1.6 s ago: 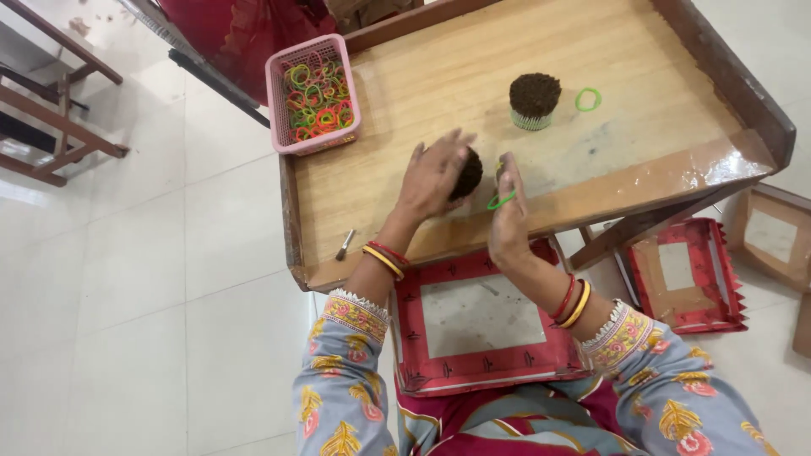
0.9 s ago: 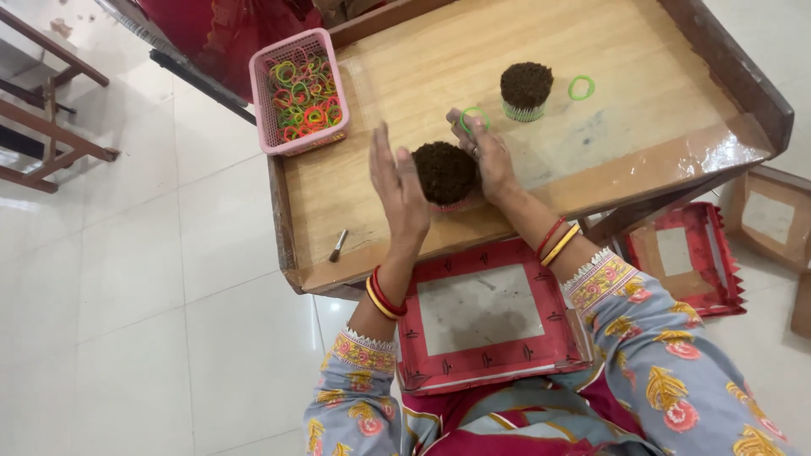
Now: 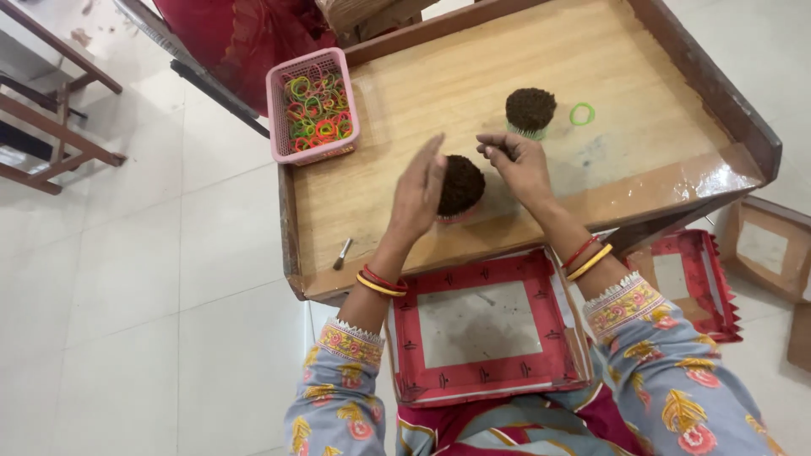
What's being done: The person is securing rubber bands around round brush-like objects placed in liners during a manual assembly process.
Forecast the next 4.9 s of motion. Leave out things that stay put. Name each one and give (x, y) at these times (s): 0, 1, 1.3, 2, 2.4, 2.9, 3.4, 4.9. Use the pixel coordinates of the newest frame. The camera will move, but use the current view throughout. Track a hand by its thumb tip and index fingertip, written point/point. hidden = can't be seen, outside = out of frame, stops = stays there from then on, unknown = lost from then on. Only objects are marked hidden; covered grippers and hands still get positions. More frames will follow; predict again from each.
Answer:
large round bundle of brown-tipped tubes: (457, 186) (457, 186) (457, 186) (472, 181) (482, 179) (426, 153) (426, 153) (451, 163)
red cardboard box lid with window: (482, 326) (482, 326) (482, 326) (482, 326) (482, 326) (490, 302) (514, 308) (490, 284)
left hand: (452, 161)/(446, 134) (420, 176)/(423, 185) (429, 162)/(432, 171) (441, 166)/(445, 164) (440, 167)/(442, 165) (442, 364)/(436, 352) (457, 353)/(447, 349) (443, 208)/(425, 129)
right hand: (490, 145)/(483, 131) (489, 152)/(488, 158) (492, 146)/(492, 152) (488, 155)/(486, 156) (515, 156)/(508, 145) unknown

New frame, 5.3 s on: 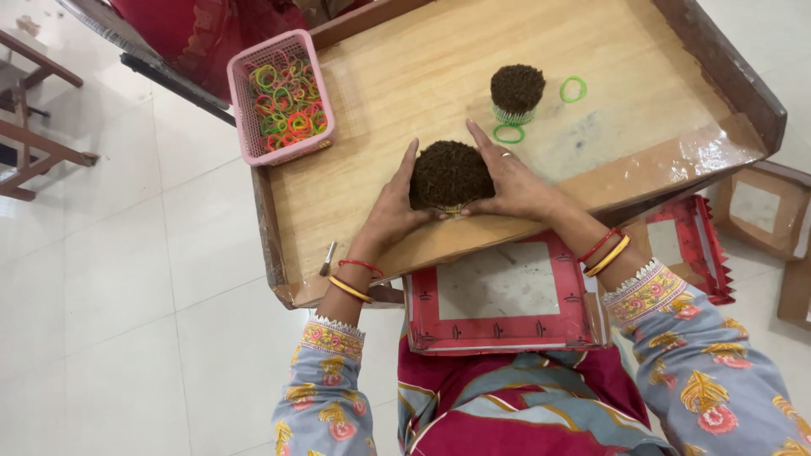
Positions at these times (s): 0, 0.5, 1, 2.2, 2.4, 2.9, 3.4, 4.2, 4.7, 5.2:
large round bundle of brown-tipped tubes: (450, 176) (443, 178) (428, 180) (434, 172) (435, 174) (437, 172) (424, 165) (418, 171) stops
green rubber band: (508, 133) (508, 133) (508, 133) (508, 133) (508, 133) (508, 133) hidden hidden (514, 150) (508, 155)
pink-red rubber band: hidden hidden hidden hidden hidden hidden (460, 128) (424, 182) (317, 343) (317, 343)
left hand: (445, 219)/(409, 137) (407, 166)/(424, 180) (419, 196)/(423, 183) (363, 218)/(374, 231) (385, 197)/(375, 162) (458, 205)/(418, 143) (432, 199)/(400, 136) (433, 171)/(435, 179) (458, 223)/(457, 200) (462, 193)/(458, 172)
right hand: (465, 216)/(474, 120) (457, 148)/(470, 141) (443, 207)/(415, 171) (449, 198)/(425, 174) (444, 199)/(421, 170) (446, 174)/(444, 125) (483, 143)/(465, 120) (464, 150)/(460, 159) (518, 152)/(524, 142) (507, 162)/(514, 156)

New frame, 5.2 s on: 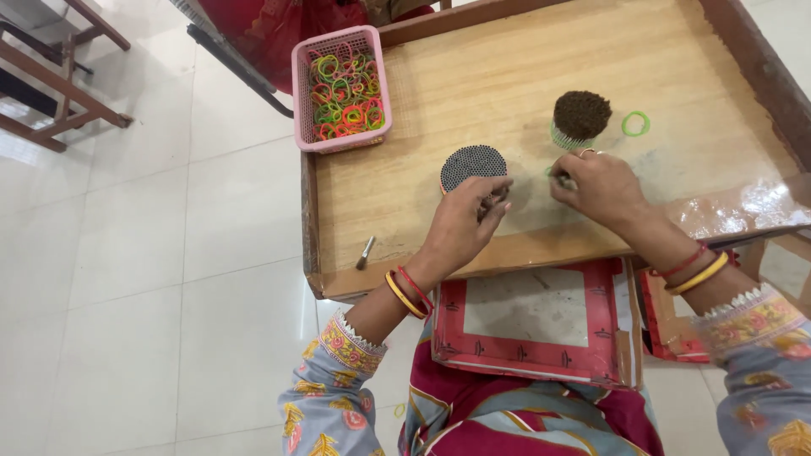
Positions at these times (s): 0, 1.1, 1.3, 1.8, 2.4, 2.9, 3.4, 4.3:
large round bundle of brown-tipped tubes: (474, 171) (474, 171) (474, 171) (472, 180) (450, 176) (460, 178) (482, 179) (506, 184)
green rubber band: (555, 176) (471, 153) (473, 147) (469, 177) (463, 223) (433, 196) (453, 183) (493, 156)
left hand: (510, 208)/(509, 185) (437, 160)/(439, 169) (441, 150)/(443, 160) (452, 151)/(454, 162) (448, 246)/(438, 244) (411, 199)/(411, 168) (493, 204)/(454, 146) (490, 217)/(469, 148)
right hand: (552, 183)/(560, 177) (505, 142)/(503, 147) (495, 141)/(496, 147) (483, 152)/(491, 137) (456, 194)/(449, 158) (463, 188)/(459, 154) (462, 178)/(492, 139) (520, 173)/(510, 125)

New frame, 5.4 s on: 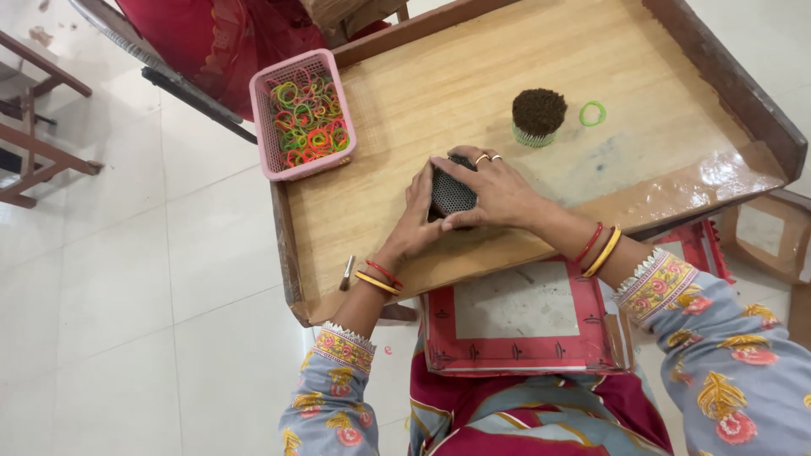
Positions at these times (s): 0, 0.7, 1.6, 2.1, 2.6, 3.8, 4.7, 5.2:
large round bundle of brown-tipped tubes: (454, 191) (457, 178) (461, 187) (462, 177) (470, 200) (485, 197) (508, 196) (509, 202)
yellow rubber band: hidden hidden hidden hidden (462, 200) (479, 195) (496, 199) (501, 209)
left hand: (453, 223)/(429, 159) (481, 209)/(469, 160) (481, 206)/(471, 177) (490, 176)/(468, 143) (443, 208)/(445, 197) (451, 205)/(453, 188) (480, 202)/(480, 191) (475, 211)/(478, 201)
right hand: (444, 227)/(436, 156) (518, 159)/(553, 109) (522, 169)/(537, 131) (487, 187)/(499, 128) (479, 231)/(444, 177) (487, 214)/(459, 175) (514, 218)/(476, 168) (515, 221)/(478, 180)

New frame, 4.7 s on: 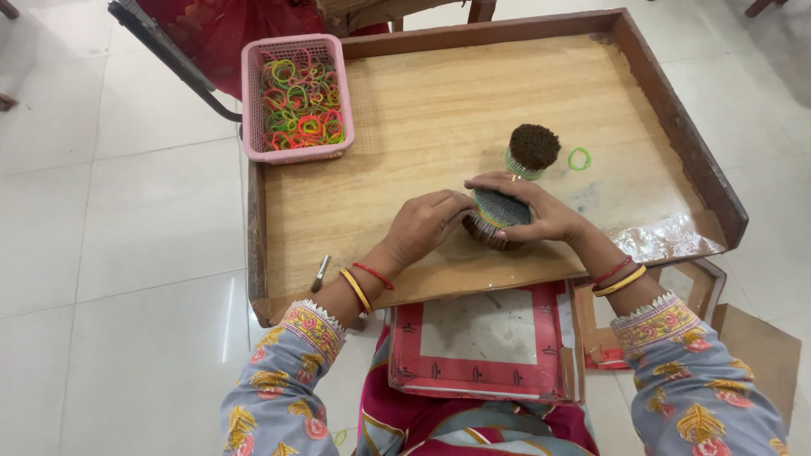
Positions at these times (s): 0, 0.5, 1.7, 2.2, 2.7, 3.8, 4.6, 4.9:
large round bundle of brown-tipped tubes: (498, 215) (497, 221) (484, 224) (482, 227) (493, 220) stops
yellow rubber band: (487, 217) (488, 227) hidden (455, 265) hidden hidden hidden hidden
left hand: (468, 216)/(472, 205) (459, 224)/(464, 214) (461, 259)/(458, 247) (429, 278)/(420, 291) (456, 228)/(461, 213) (458, 265)/(469, 249) (463, 224)/(472, 211) (464, 222)/(474, 208)
right hand: (500, 238)/(472, 183) (499, 241)/(471, 194) (478, 244)/(460, 207) (478, 242)/(459, 211) (492, 232)/(471, 202) (494, 225)/(475, 193) stops

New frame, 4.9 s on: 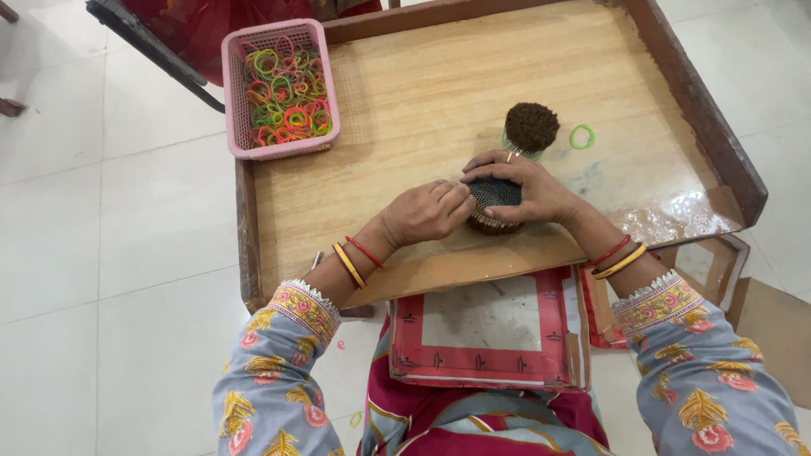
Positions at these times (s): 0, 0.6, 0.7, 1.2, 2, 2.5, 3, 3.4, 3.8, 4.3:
large round bundle of brown-tipped tubes: (494, 203) (486, 204) (488, 202) (468, 195) (477, 199) (476, 199) (493, 208) (493, 216) (494, 201) (501, 203)
left hand: (460, 211)/(469, 196) (463, 261)/(465, 247) (453, 277)/(449, 273) (443, 213)/(435, 166) (480, 232)/(459, 157) (471, 221)/(457, 163) (461, 202)/(469, 190) (455, 217)/(464, 203) (446, 259)/(451, 245) (468, 214)/(478, 201)
right hand: (489, 213)/(469, 181) (486, 217)/(465, 183) (485, 215)/(465, 182) (470, 207)/(467, 153) (515, 204)/(512, 140) (472, 208)/(472, 159) (494, 229)/(470, 180) (487, 234)/(469, 191) (488, 222)/(473, 181) (493, 222)/(476, 178)

